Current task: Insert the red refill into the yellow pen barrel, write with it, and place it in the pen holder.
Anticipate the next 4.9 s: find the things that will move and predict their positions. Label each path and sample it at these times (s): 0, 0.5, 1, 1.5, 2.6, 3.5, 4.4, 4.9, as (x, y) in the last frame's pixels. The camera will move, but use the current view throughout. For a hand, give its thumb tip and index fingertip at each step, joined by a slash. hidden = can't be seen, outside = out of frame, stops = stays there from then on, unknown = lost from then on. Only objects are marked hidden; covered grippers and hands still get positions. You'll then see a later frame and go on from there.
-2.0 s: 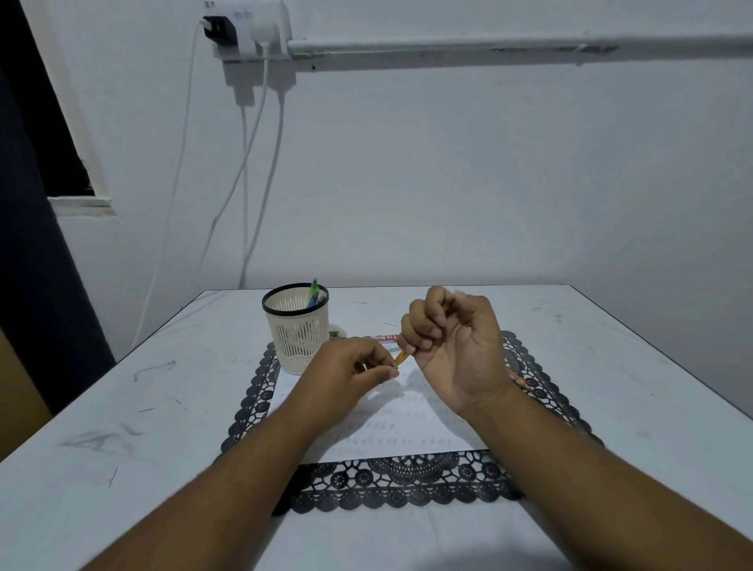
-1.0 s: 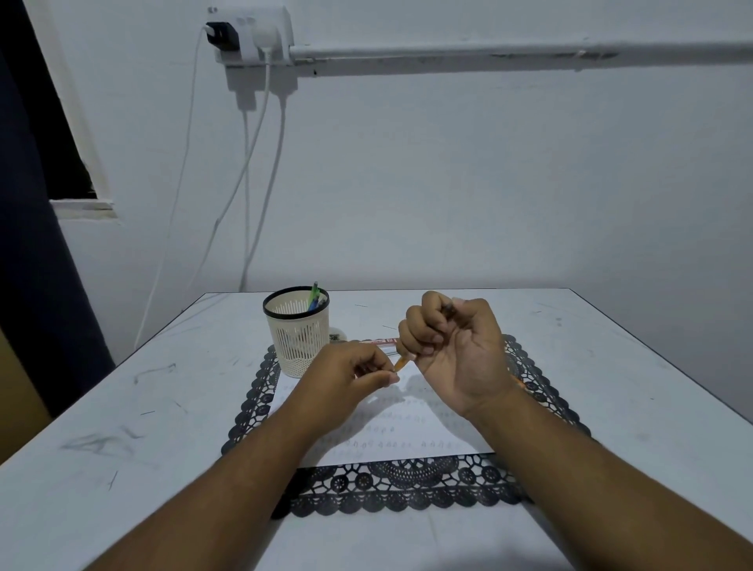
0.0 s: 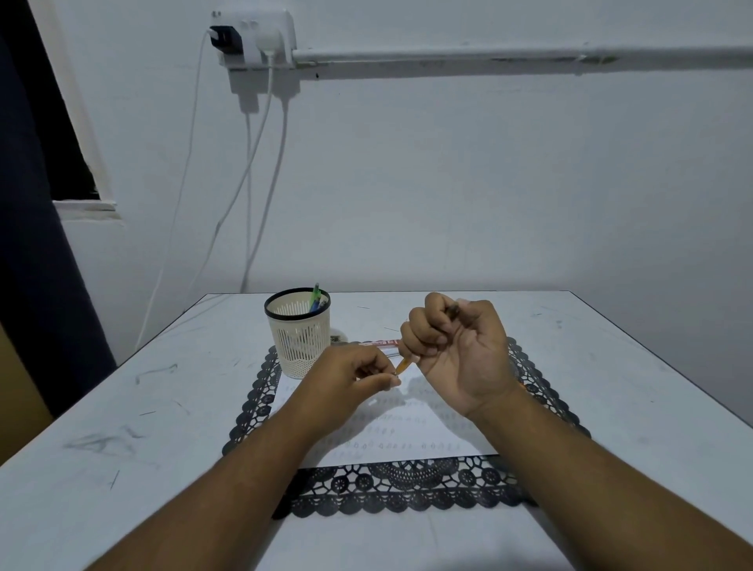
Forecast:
yellow pen: (406, 364) (408, 364) (409, 362) (415, 355) (422, 342) (417, 344) (336, 355) (342, 343)
left hand: (397, 379)/(395, 380) (399, 381)/(396, 383) (399, 381)/(396, 382) (396, 376)/(401, 373) (390, 365)/(399, 363) (288, 393)/(298, 386) (291, 409)/(303, 382) (303, 384)/(303, 382)
right hand: (449, 302)/(448, 328) (453, 304)/(452, 329) (457, 299)/(451, 328) (469, 303)/(467, 325) (479, 293)/(469, 316) (376, 370)/(373, 365) (311, 393)/(310, 387) (307, 373)/(313, 362)

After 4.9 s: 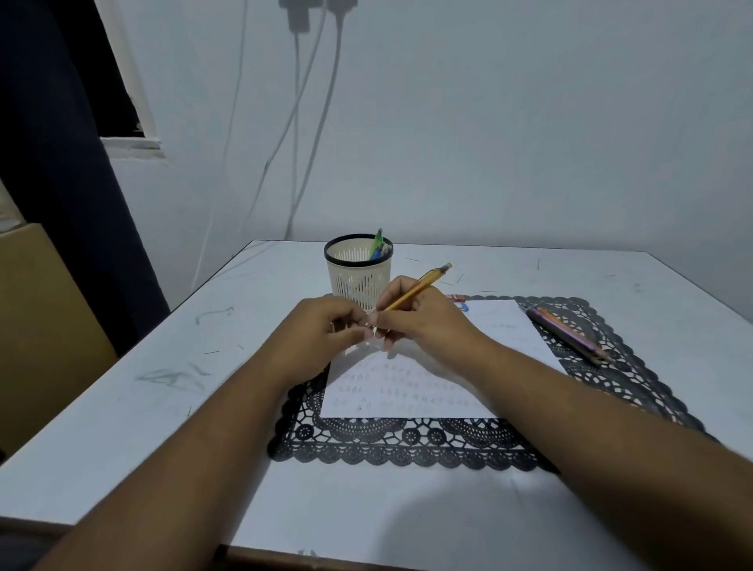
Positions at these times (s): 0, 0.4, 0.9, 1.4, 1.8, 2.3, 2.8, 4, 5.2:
yellow pen: (411, 293) (428, 273) (436, 270) (441, 267) (427, 283) (394, 301) (380, 303) (388, 303) (396, 302)
left hand: (367, 334)/(368, 332) (386, 329)/(385, 332) (383, 326)/(386, 328) (383, 324)/(387, 327) (380, 316)/(386, 319) (334, 348)/(346, 330) (346, 360)/(349, 328) stops
right hand: (373, 322)/(379, 311) (454, 237)/(432, 272) (456, 247)/(445, 277) (465, 240)/(447, 275) (433, 252)/(438, 271) (363, 332)/(360, 327) (356, 332)/(354, 328) (363, 328)/(365, 325) (370, 327)/(375, 324)

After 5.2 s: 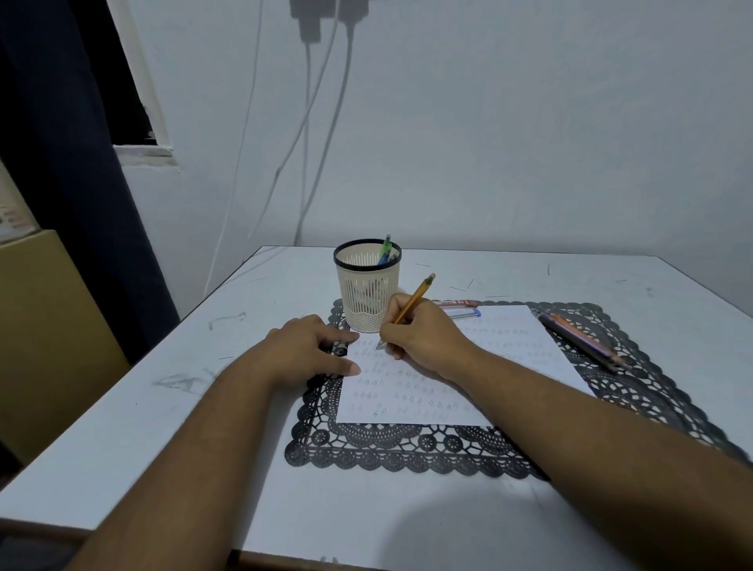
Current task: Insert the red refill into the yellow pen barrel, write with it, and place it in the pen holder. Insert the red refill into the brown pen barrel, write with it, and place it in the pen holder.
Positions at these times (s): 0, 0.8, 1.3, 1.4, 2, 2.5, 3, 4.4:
yellow pen: (408, 307) (414, 304) (455, 274) (465, 269) (465, 213) (374, 233) (380, 257) (380, 257)
brown pen: (578, 345) (578, 345) (578, 345) hidden hidden hidden hidden (553, 337)
left hand: (361, 365)/(361, 333) (361, 366)/(361, 334) (361, 368)/(360, 337) (361, 362)/(357, 336) (414, 296)/(332, 255) (394, 312)/(367, 265) (399, 297)/(336, 244) (447, 351)/(425, 368)
right hand: (382, 333)/(388, 330) (389, 329)/(393, 328) (417, 298)/(421, 296) (437, 280)/(432, 287) (489, 182)/(474, 191) (388, 202)/(380, 200) (424, 213)/(415, 214) (548, 340)/(558, 330)

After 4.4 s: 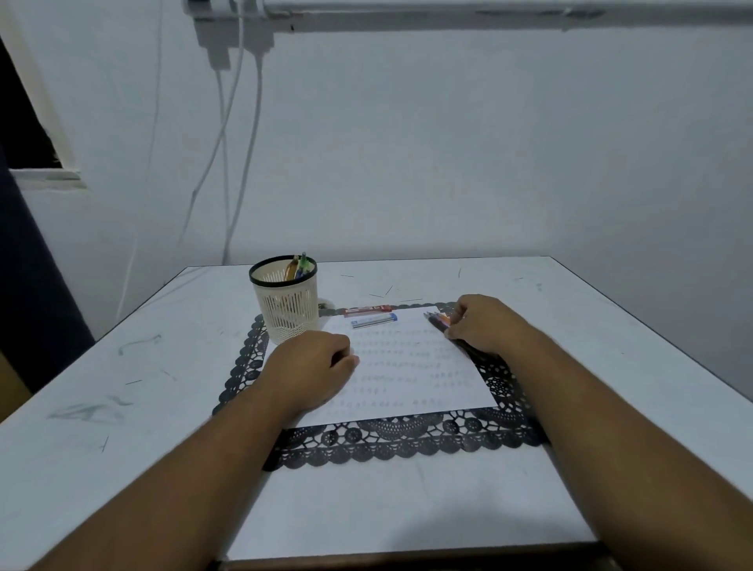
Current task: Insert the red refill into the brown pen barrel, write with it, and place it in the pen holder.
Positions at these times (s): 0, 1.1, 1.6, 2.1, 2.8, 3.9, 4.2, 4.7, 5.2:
brown pen: (447, 331) (369, 360) (347, 358) (347, 354) (343, 350) (344, 348) (345, 352) (351, 365) (364, 368)
small pen end cap: hidden (400, 357) (377, 356) (377, 351) stops
tiny pen end plug: hidden hidden hidden hidden (371, 346) (388, 349) stops
left hand: (354, 352)/(332, 369) (348, 355)/(352, 355) (348, 356)/(348, 356) (349, 352)/(348, 353) (341, 349)/(341, 353) (345, 345)/(345, 349) (344, 349)/(347, 351) (352, 362)/(353, 361) (358, 366)/(367, 365)
right hand: (447, 334)/(454, 325) (397, 351)/(395, 347) (379, 358)/(384, 358) (381, 352)/(382, 354) (397, 330)/(393, 335) (394, 349)/(394, 350) (384, 358)/(391, 358) (395, 353)/(398, 353) (394, 311)/(386, 308)

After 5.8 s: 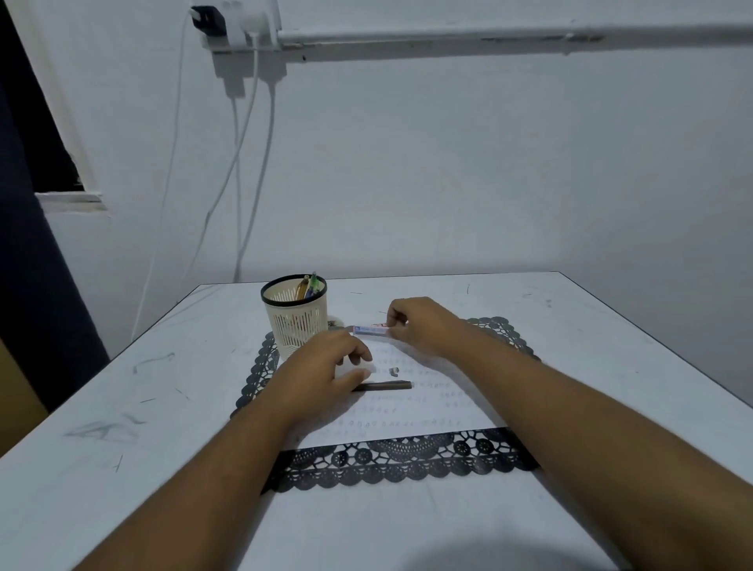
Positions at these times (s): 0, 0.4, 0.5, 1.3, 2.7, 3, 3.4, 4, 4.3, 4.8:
clear refill case with blue cap: (373, 331) (364, 346) (361, 345) (358, 332) (348, 332) (349, 338) stops
left hand: (369, 366)/(370, 360) (366, 353)/(365, 337) (362, 348)/(361, 336) (360, 340)/(367, 319) (355, 339)/(353, 326) (357, 344)/(355, 329) (356, 341)/(353, 326) (358, 341)/(355, 327) stops
right hand: (393, 331)/(393, 331) (375, 339)/(375, 345) (378, 333)/(373, 335) (377, 325)/(371, 325) (379, 330)/(377, 332) (379, 325)/(383, 329) (386, 317)/(383, 319) (389, 311)/(389, 316) (389, 307)/(389, 312) (392, 301)/(391, 305)

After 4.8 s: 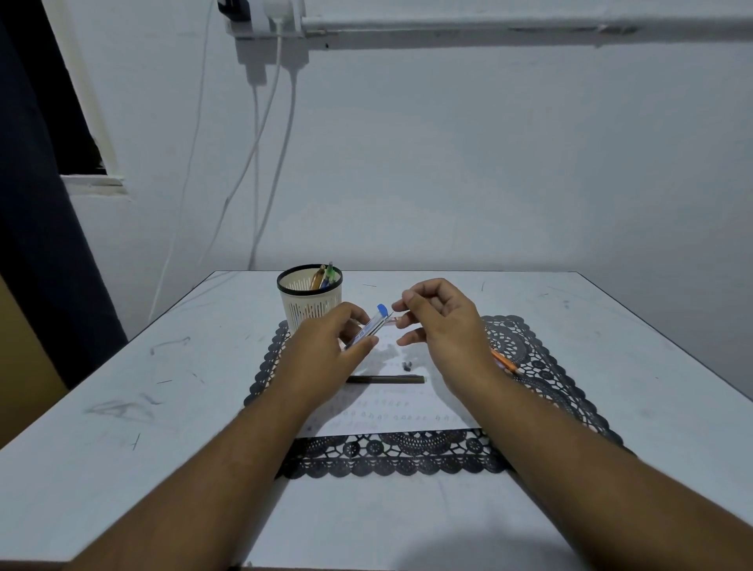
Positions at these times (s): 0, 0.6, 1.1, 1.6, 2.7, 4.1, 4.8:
brown pen: (384, 379) (384, 379) (384, 379) (384, 379) (384, 379) (388, 335) (388, 332)
clear refill case with blue cap: (369, 327) (373, 330) (372, 327) (366, 330) (382, 320) (397, 334) (397, 334)
thin refill: (395, 307) (394, 303) (388, 303) (414, 291) (429, 298) (417, 304) (418, 303)
left hand: (377, 335)/(370, 322) (383, 339)/(373, 324) (382, 337)/(372, 323) (377, 338)/(371, 324) (381, 325)/(388, 310) (385, 340)/(384, 343) (386, 337)/(385, 338)
right hand: (409, 295)/(407, 299) (406, 296)/(403, 300) (395, 304)/(391, 298) (423, 283)/(424, 280) (433, 295)/(435, 294) (435, 291)/(439, 288) (433, 288)/(441, 282)

